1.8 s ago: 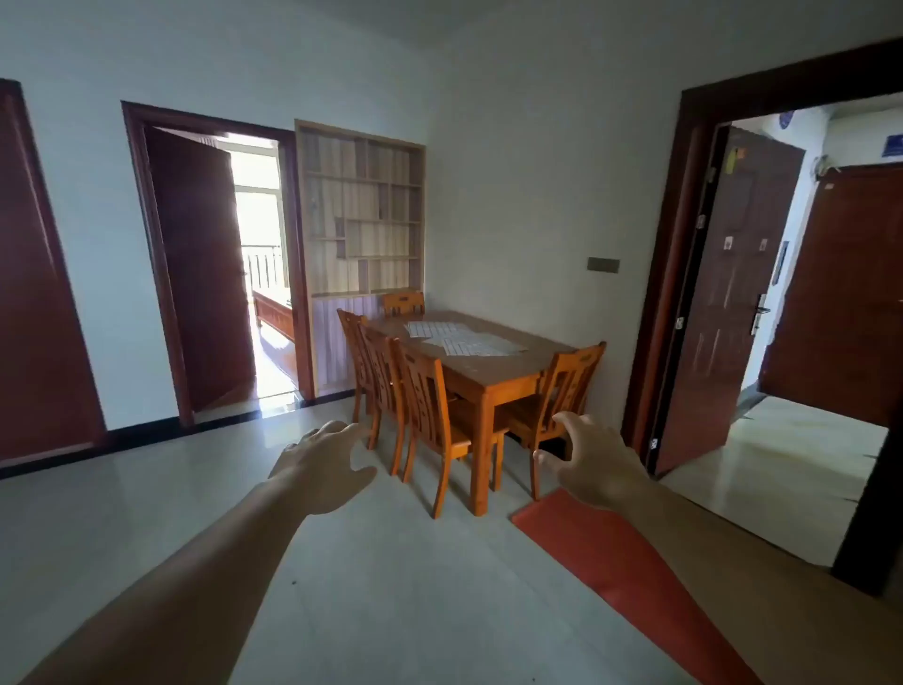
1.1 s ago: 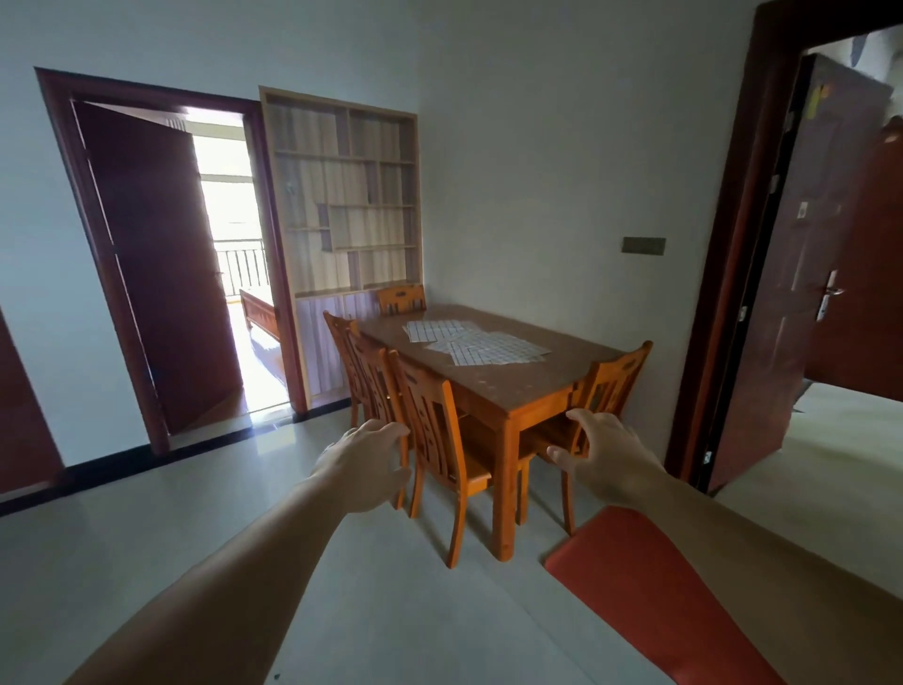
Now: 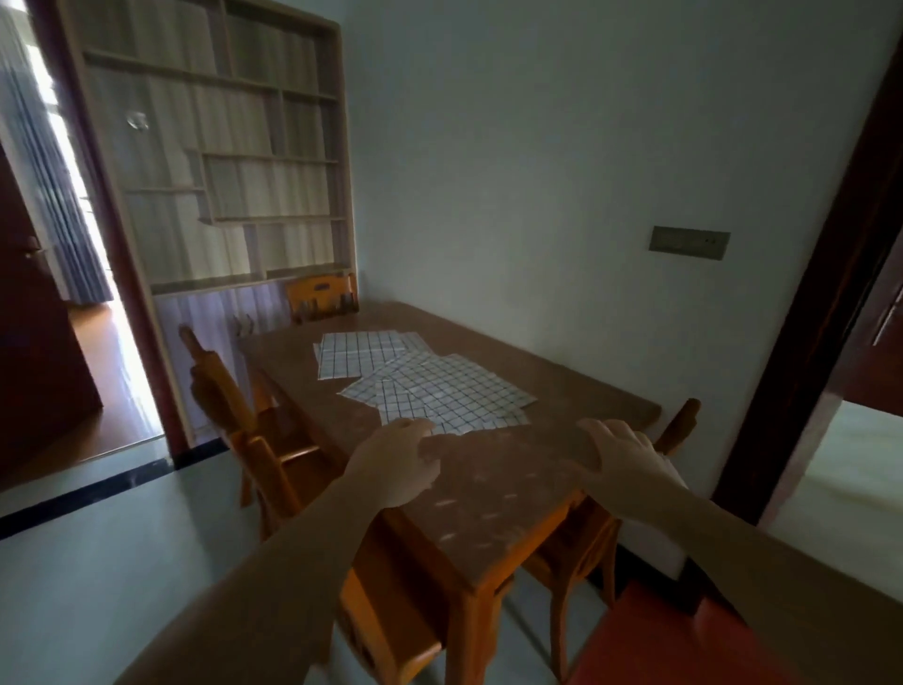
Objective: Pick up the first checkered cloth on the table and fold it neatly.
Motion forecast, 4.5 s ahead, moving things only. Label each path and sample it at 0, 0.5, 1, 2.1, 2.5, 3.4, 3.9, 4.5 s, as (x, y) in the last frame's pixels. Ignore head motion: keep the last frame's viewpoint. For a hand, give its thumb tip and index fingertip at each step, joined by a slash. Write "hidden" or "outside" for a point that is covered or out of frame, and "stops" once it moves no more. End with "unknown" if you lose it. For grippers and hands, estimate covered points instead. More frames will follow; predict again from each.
white cloth with black grid pattern: (463, 391) (463, 391) (463, 391) (465, 392) (472, 398) (499, 348) (511, 318) (502, 308)
left hand: (439, 456)/(435, 418) (497, 399)/(484, 376) (480, 378)/(466, 366) (462, 404)/(444, 398) (461, 411)/(458, 412) (487, 321)/(483, 326) (501, 301)/(481, 309) (484, 268)/(484, 270)
right hand: (554, 457)/(576, 415) (572, 383)/(582, 364) (540, 364)/(543, 352) (476, 403)/(477, 393) (488, 405)/(489, 408) (499, 341)/(492, 327) (527, 303)/(534, 299) (540, 315)/(540, 313)

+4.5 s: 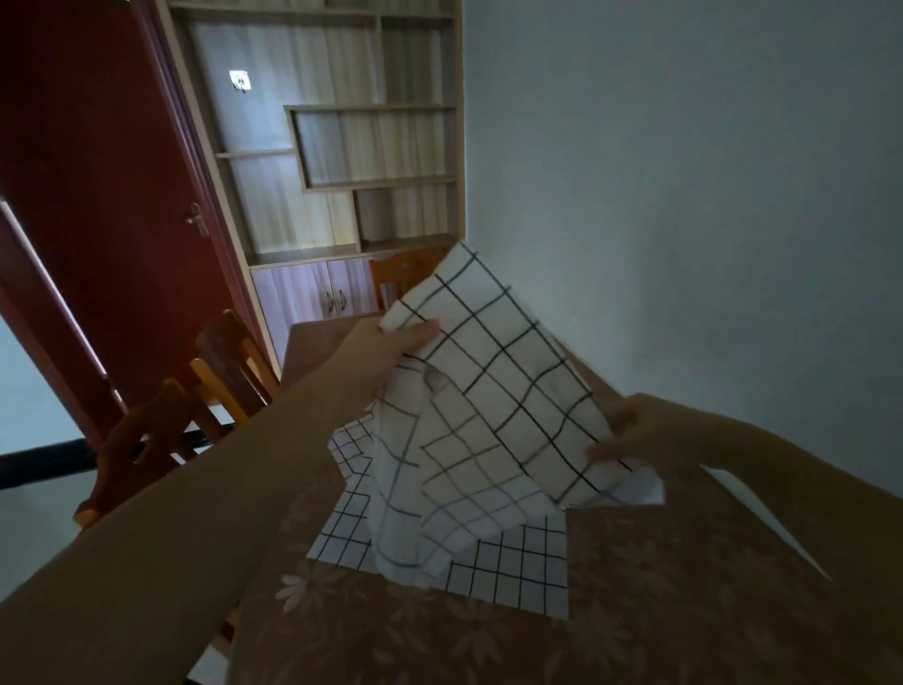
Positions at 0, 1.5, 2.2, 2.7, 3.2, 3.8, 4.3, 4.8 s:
white cloth with black grid pattern: (487, 417) (492, 457) (481, 454) (525, 434) (515, 440) (492, 461) (377, 476) (266, 488)
left hand: (437, 327)/(430, 334) (495, 389)/(498, 400) (494, 370)/(500, 358) (490, 359)/(482, 337) (483, 334)/(488, 333) (434, 373)/(433, 360) (316, 373)/(306, 350) (196, 386)/(210, 362)
right hand: (581, 456)/(582, 448) (566, 359)/(564, 350) (590, 403)/(589, 403) (586, 355)/(603, 383) (548, 328)/(559, 336) (563, 390)/(582, 399) (446, 354)/(467, 370) (333, 376)/(339, 379)

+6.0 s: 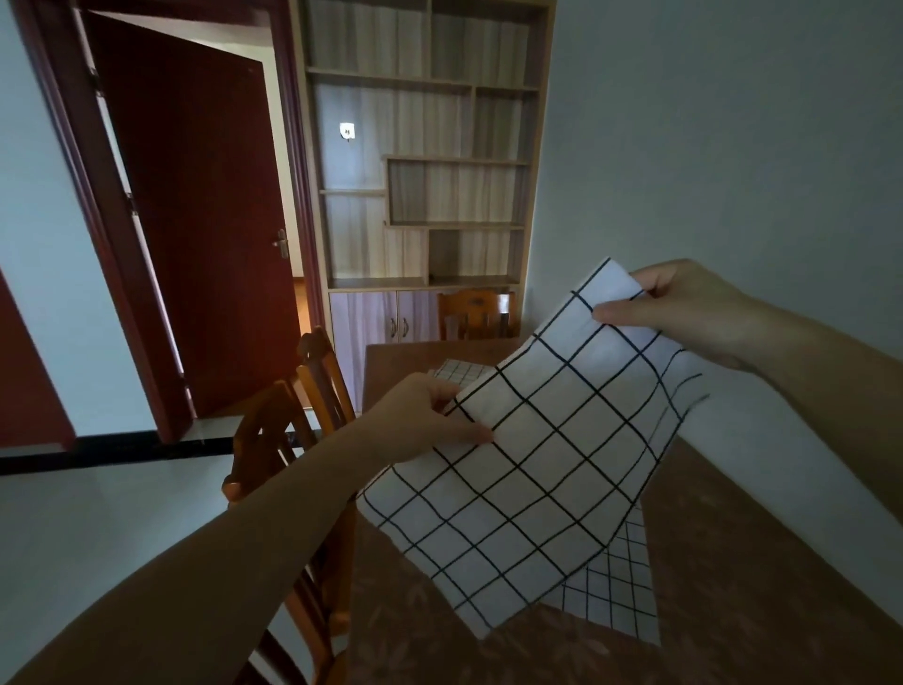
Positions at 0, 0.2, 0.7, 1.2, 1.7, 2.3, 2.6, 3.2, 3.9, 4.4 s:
white cloth with black grid pattern: (536, 459) (529, 450) (504, 448) (526, 408) (527, 430) (520, 460) (510, 476) (591, 433) (538, 487) (561, 481)
left hand: (487, 434)/(488, 421) (500, 414)/(500, 400) (475, 359)/(476, 356) (454, 357)/(458, 360) (449, 354)/(460, 359) (477, 333)/(486, 374) (521, 352)/(511, 398) (507, 398)/(514, 401) (454, 422)/(459, 423) (475, 429)/(454, 357)
right hand: (592, 316)/(587, 311) (585, 323)/(574, 310) (604, 364)/(609, 365) (625, 303)/(614, 325) (634, 315)/(617, 326) (605, 310)/(619, 267) (517, 315)/(519, 326) (612, 236)/(591, 273) (604, 419)/(603, 422) (636, 402)/(662, 365)

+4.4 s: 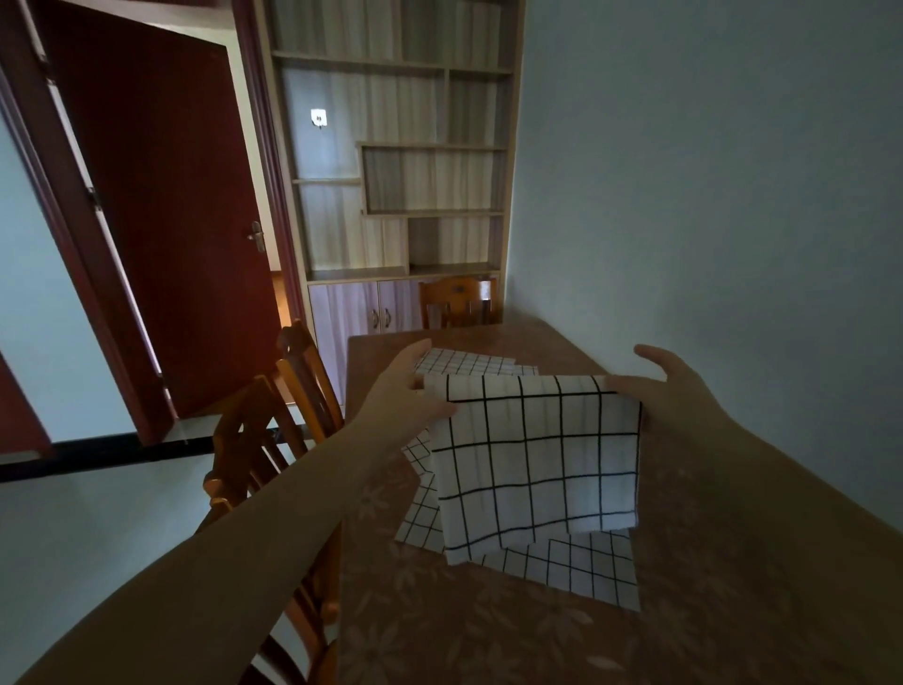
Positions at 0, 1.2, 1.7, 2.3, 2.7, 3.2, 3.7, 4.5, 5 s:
white cloth with black grid pattern: (536, 459) (571, 484) (527, 481) (535, 472) (537, 448) (541, 478) (525, 461) (537, 449) (593, 488)
left hand: (451, 412)/(429, 343) (505, 449)/(491, 386) (499, 400)/(511, 393) (483, 361)/(501, 363) (498, 350)/(522, 351) (503, 353)/(526, 352) (447, 329)/(467, 327) (446, 334)/(470, 332) (545, 390)/(548, 390)
right hand: (606, 379)/(631, 342) (540, 406)/(543, 412) (575, 400)/(556, 352) (551, 367)/(553, 374) (532, 357)/(532, 371) (531, 364)/(535, 381) (618, 368)/(593, 358) (633, 354)/(626, 347) (613, 343)/(600, 349)

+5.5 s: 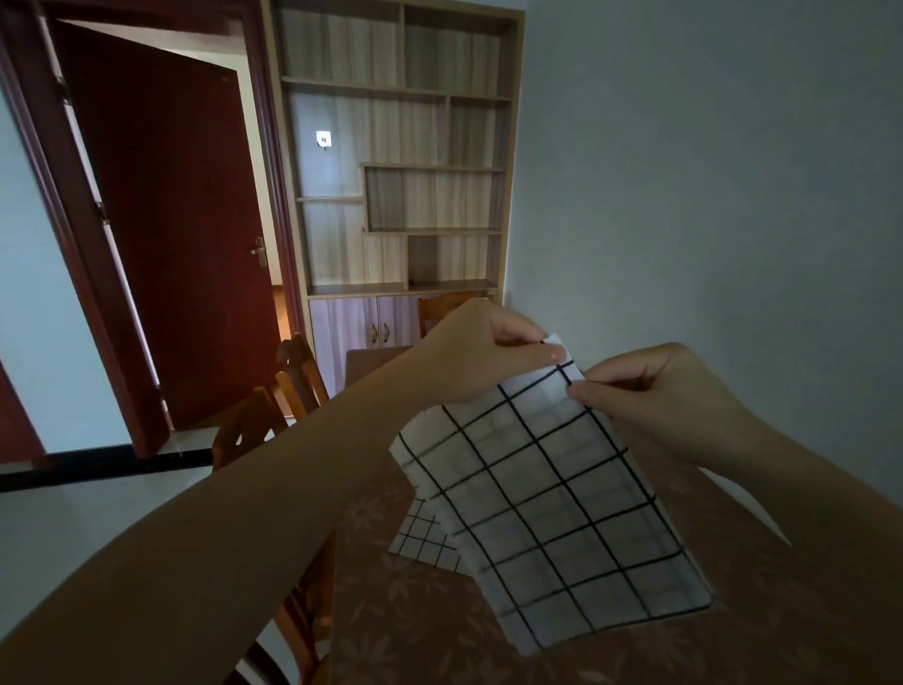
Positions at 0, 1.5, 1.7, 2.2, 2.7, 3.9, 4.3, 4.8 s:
white cloth with black grid pattern: (550, 497) (551, 455) (557, 425) (572, 433) (580, 468) (556, 442) (547, 444) (560, 430)
left hand: (562, 343)/(532, 371) (502, 417)/(510, 418) (500, 414)/(510, 403) (475, 367)/(517, 414) (512, 449)/(521, 431) (520, 341)/(525, 397) (521, 339)/(516, 382) (537, 433)/(527, 443)
right hand: (565, 383)/(576, 409) (622, 456)/(606, 431) (625, 441)/(608, 419) (652, 396)/(651, 414) (618, 402)/(593, 398) (617, 354)/(604, 407) (609, 349)/(637, 401) (600, 387)/(613, 414)

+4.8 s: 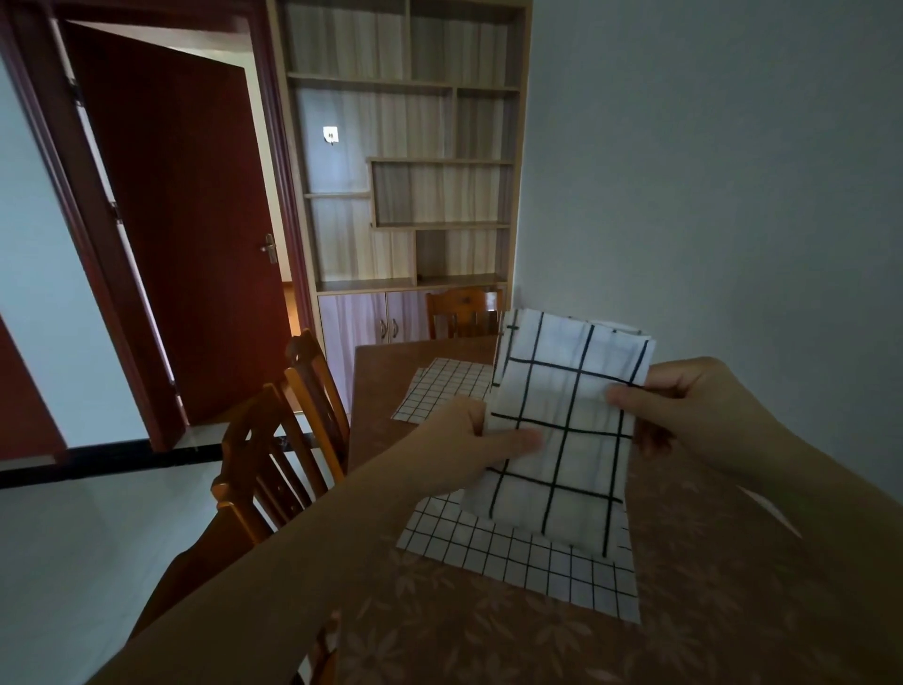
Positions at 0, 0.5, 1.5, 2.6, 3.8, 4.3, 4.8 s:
white cloth with black grid pattern: (564, 428) (558, 399) (563, 370) (595, 411) (576, 440) (590, 473) (590, 516)
left hand: (540, 432)/(531, 441) (549, 397)/(536, 420) (558, 450)/(553, 454) (538, 394)/(552, 405) (518, 381)/(550, 430) (544, 439)/(549, 439) (568, 398)/(564, 442)
right hand: (605, 384)/(619, 413) (573, 486)/(566, 492) (580, 406)/(591, 444) (625, 417)/(618, 419) (658, 415)/(636, 442) (627, 384)/(607, 410) (555, 415)/(564, 446)

